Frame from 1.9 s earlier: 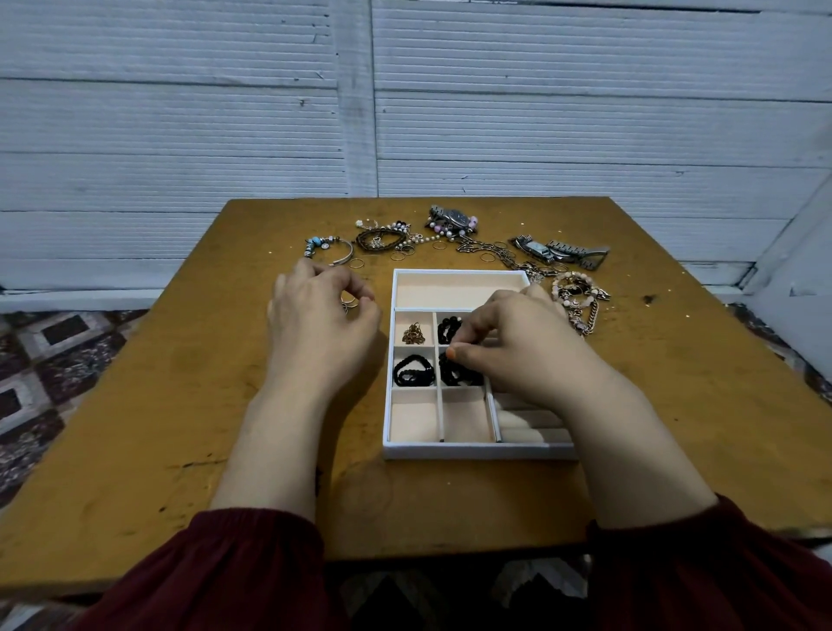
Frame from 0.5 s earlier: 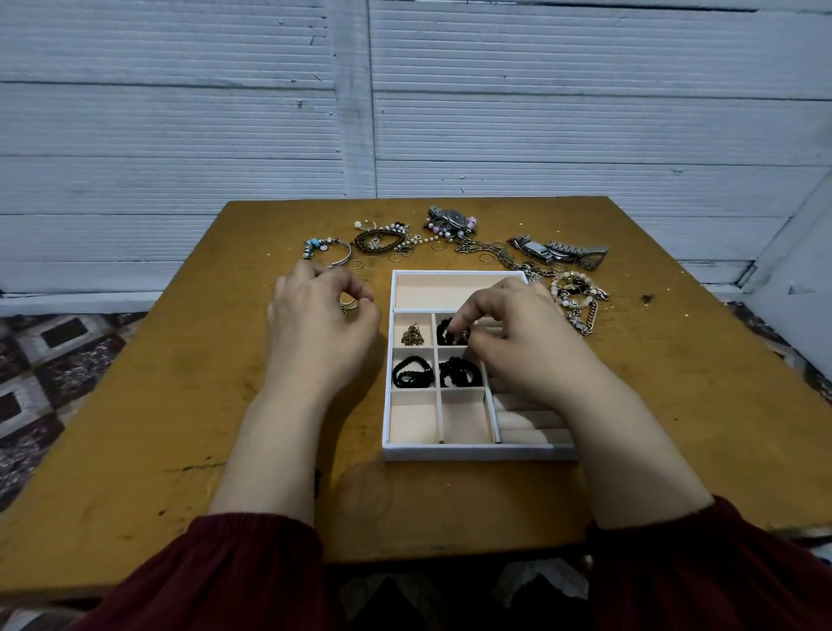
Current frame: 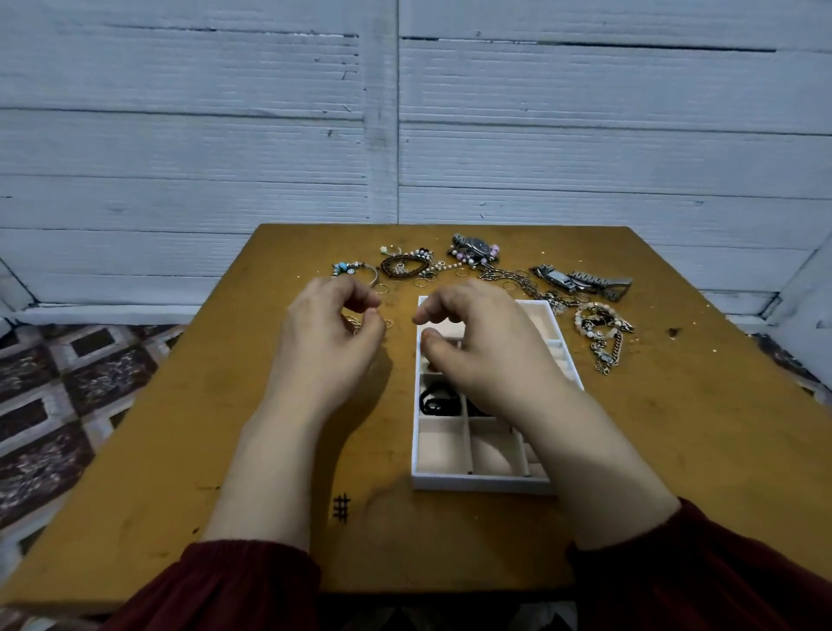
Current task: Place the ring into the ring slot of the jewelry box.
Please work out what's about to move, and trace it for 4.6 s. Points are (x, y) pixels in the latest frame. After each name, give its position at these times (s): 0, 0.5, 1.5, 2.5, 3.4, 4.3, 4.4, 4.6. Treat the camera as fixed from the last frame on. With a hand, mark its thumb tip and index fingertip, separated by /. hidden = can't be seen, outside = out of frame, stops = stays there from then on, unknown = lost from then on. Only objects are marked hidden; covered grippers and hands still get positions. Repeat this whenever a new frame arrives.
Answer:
thin hoop with pearl beads: hidden (317, 342) (317, 342) (293, 320) (364, 320) (439, 435) (441, 442) (444, 450)
thin metal ring: hidden (330, 317) (330, 317) (328, 314) (407, 293) (535, 359) (535, 359) (528, 363)
left hand: (375, 306)/(381, 300) (279, 311)/(295, 299) (305, 315)/(301, 326) (282, 301)/(284, 311) (362, 302)/(358, 309) (434, 412)/(433, 420) (439, 418)/(438, 426) (445, 433)/(448, 432)
right hand: (421, 328)/(411, 318) (366, 308)/(354, 307) (344, 303)/(341, 306) (328, 318)/(331, 312) (411, 296)/(412, 287) (541, 355)/(539, 344) stops

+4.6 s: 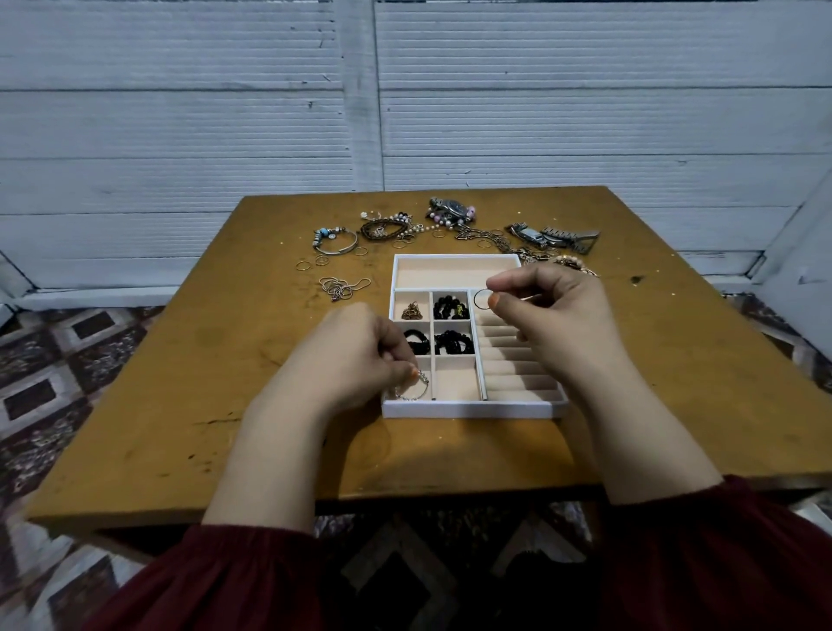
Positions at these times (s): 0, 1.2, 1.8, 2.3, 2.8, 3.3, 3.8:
thin metal ring: (482, 299) (502, 292) (481, 293) (482, 298) (482, 300) (483, 299) hidden
left hand: (414, 370)/(416, 370) (401, 239)/(412, 251) (382, 230)/(403, 246) (382, 230)/(403, 244) (387, 233)/(404, 246) (392, 239)/(404, 247) (337, 247)/(347, 235)
right hand: (492, 295)/(489, 283) (513, 293)/(509, 281) (487, 284)/(480, 285) (493, 286)/(481, 286) (495, 285)/(481, 287) (505, 272)/(487, 262) (387, 253)/(376, 250)

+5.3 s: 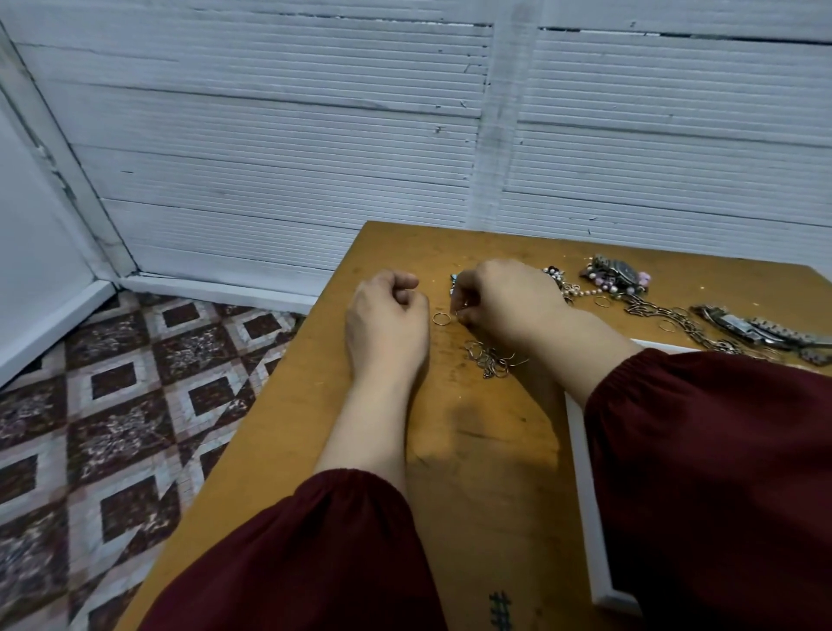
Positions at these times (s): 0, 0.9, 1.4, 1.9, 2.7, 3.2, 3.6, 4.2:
thin metal ring: (460, 315) (475, 287) (467, 298) (471, 296) (774, 357) (829, 429) (797, 426) (771, 438)
thin metal ring: (441, 319) hidden hidden hidden (665, 358) (761, 417) (748, 415) (744, 419)
left hand: (410, 292)/(420, 281) (444, 307)/(436, 303) (447, 317)/(431, 308) (444, 312)/(447, 306) (661, 358)/(666, 339) (726, 405)/(775, 401) (718, 401)/(762, 398) (711, 405)/(752, 403)
right hand: (457, 311)/(455, 307) (476, 286)/(477, 281) (471, 297)/(471, 291) (474, 297)/(475, 290) (755, 358)/(777, 350) (819, 431)/(829, 417) (782, 416)/(788, 411) (780, 428)/(757, 421)

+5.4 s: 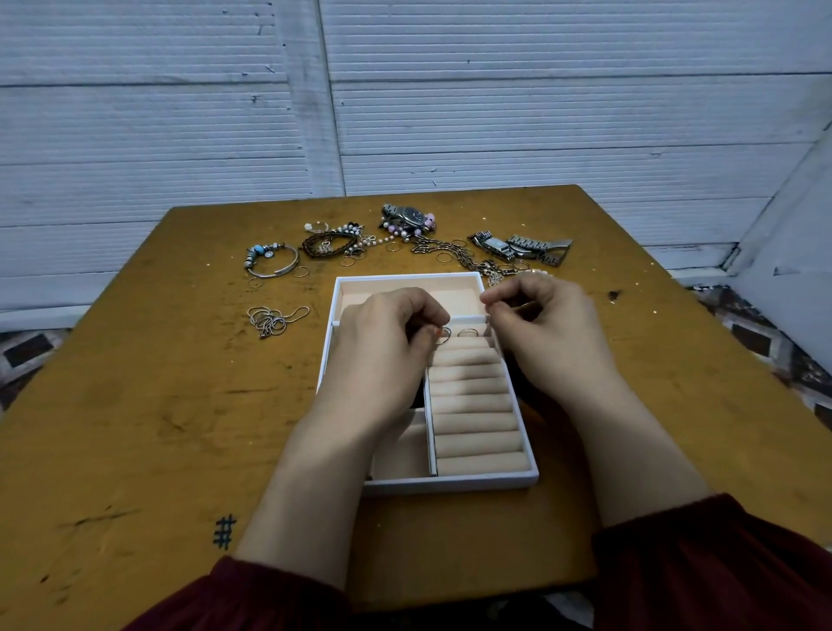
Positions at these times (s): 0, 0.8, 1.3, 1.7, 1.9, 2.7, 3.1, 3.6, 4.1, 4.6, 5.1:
left hand: (432, 321)/(451, 319) (433, 319)/(439, 316) (439, 319)/(437, 324) (447, 325)/(439, 325) (446, 326)/(437, 325) (382, 262)/(385, 286) (249, 265)/(260, 274) (173, 301)/(178, 280) (183, 300)/(187, 283) (213, 303)/(219, 298) (257, 267)/(247, 274)
right hand: (498, 307)/(482, 300) (495, 301)/(481, 296) (494, 300)/(479, 294) (494, 303)/(479, 295) (492, 302)/(480, 297) (494, 287)/(477, 282) (375, 283)/(360, 275) (269, 300)/(262, 296) (271, 307)/(282, 298) (282, 260)/(285, 264) (293, 252)/(287, 251)

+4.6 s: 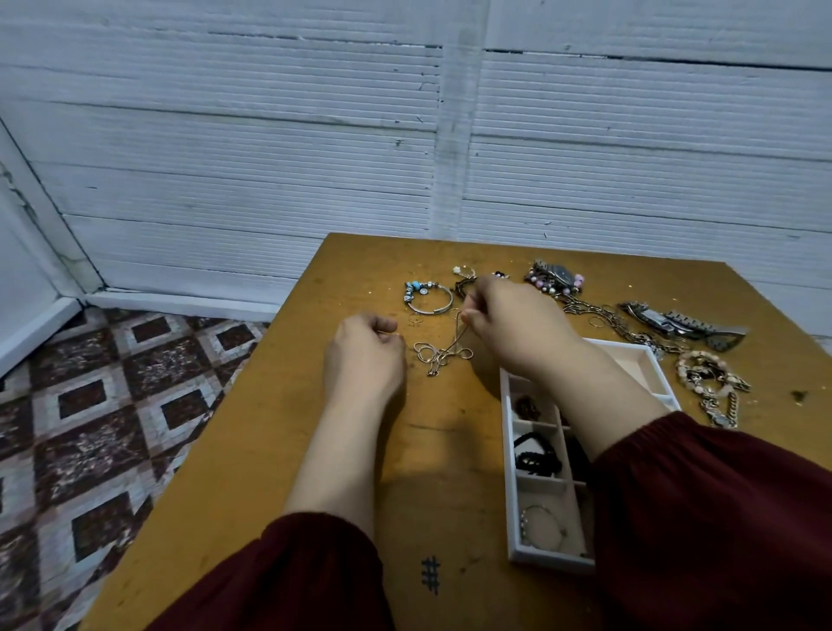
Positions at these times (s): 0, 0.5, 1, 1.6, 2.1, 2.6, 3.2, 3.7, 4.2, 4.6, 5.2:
thin silver chain necklace: (442, 350) (453, 347) (459, 350) (481, 336) (536, 304) (765, 348) (772, 474) (706, 527) (640, 530) (612, 531) (591, 523)
thin gold ring: (413, 321) hidden hidden (443, 334) (474, 327) (572, 323) (619, 362) (612, 384) (590, 397) (582, 405) (575, 410)
left hand: (389, 334)/(399, 331) (422, 304)/(409, 308) (420, 318)/(410, 312) (432, 328)/(443, 326) (457, 312)/(467, 306) (539, 312)/(562, 305) (583, 344)/(612, 340) (587, 366)/(596, 356) (566, 376)/(576, 371) (556, 387)/(568, 382) (553, 393)/(567, 392)
right hand: (465, 306)/(465, 310) (478, 300)/(476, 300) (482, 306)/(483, 308) (505, 263)/(504, 264) (586, 162)/(588, 161) outside outside (753, 386)/(788, 393) (665, 453)/(678, 457) (610, 493)/(615, 497) (602, 500)/(597, 486)

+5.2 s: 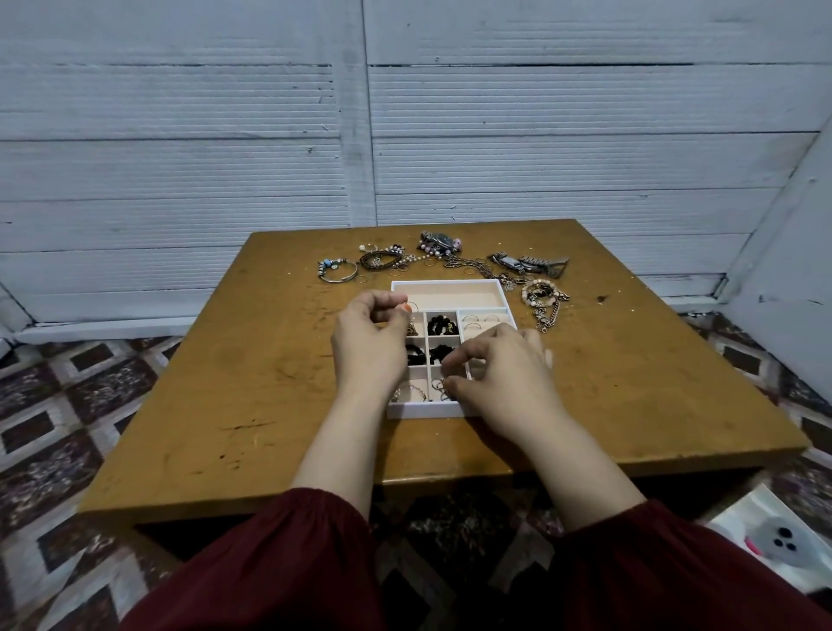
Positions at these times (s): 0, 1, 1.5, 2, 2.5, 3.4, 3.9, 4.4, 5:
thin gold ring: (411, 308) (487, 300) (500, 320) (496, 324) (496, 324) (496, 323) hidden hidden hidden
left hand: (404, 305)/(407, 300) (473, 294)/(488, 289) (497, 314)/(501, 314) (498, 313)/(502, 312) (498, 310)/(507, 312) (457, 277)/(469, 272) (343, 255)/(348, 247) (300, 262)/(306, 253) (304, 258)/(309, 252)
right hand: (442, 368)/(440, 361) (546, 346)/(566, 316) (543, 346)/(570, 317) (542, 346)/(569, 318) (543, 347)/(570, 318) (529, 301)/(523, 289) (408, 248)/(396, 241) (363, 269)/(365, 265) (357, 281)/(367, 277)

